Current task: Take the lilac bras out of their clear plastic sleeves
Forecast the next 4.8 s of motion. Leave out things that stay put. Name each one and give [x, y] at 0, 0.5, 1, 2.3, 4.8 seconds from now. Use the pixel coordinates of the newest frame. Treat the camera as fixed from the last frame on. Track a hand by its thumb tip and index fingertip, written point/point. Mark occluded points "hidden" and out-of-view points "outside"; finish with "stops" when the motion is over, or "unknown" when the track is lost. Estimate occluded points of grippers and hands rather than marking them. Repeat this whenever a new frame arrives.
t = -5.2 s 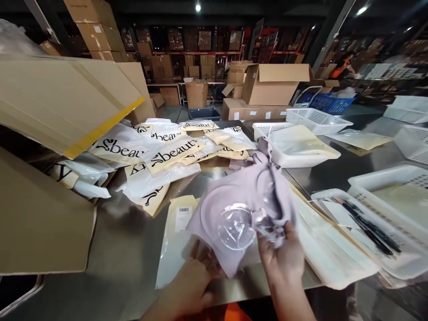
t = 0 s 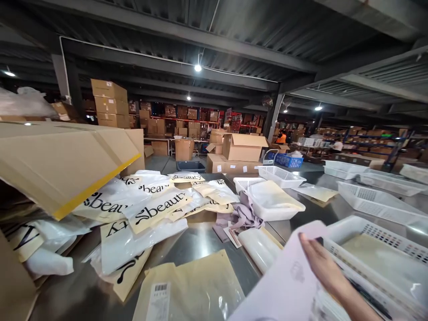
lilac bra: [288, 285] [192, 320] outside [230, 246] [203, 308]
clear plastic sleeve with cream top and barcode: [191, 292] [191, 292] [191, 292] [186, 306] [200, 284]
right hand: [302, 235]/[303, 245] [261, 230]/[264, 242] [208, 274]/[207, 261] [233, 238]/[225, 238] outside

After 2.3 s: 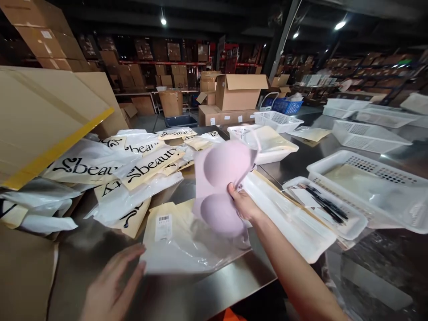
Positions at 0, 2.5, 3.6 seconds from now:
lilac bra: [224, 189] [201, 236] [191, 221]
clear plastic sleeve with cream top and barcode: [184, 239] [195, 223] [183, 218]
left hand: [144, 264]/[146, 251] [186, 220]/[187, 228] [128, 261]/[134, 253]
right hand: [227, 182]/[219, 183] [221, 273]/[225, 242] [230, 238]/[226, 213]

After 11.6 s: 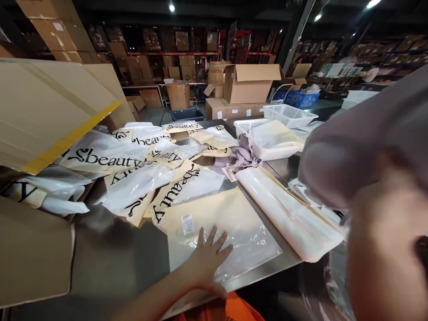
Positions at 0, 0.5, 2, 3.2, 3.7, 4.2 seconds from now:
lilac bra: hidden [201, 233] [199, 223] [196, 229] [194, 226] [192, 231]
clear plastic sleeve with cream top and barcode: [221, 236] [217, 245] stops
left hand: [231, 302]/[232, 247] [173, 291]/[169, 303] [95, 215]/[98, 227] [89, 222]/[95, 236] [92, 221]/[91, 237] unknown

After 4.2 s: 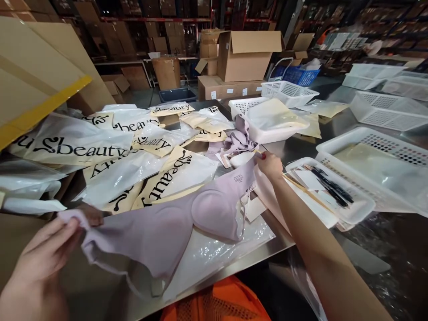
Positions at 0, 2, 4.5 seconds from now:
lilac bra: [187, 218] [250, 157] [213, 239]
right hand: [258, 160]/[261, 158] [228, 176]/[224, 160] [239, 226]/[231, 231]

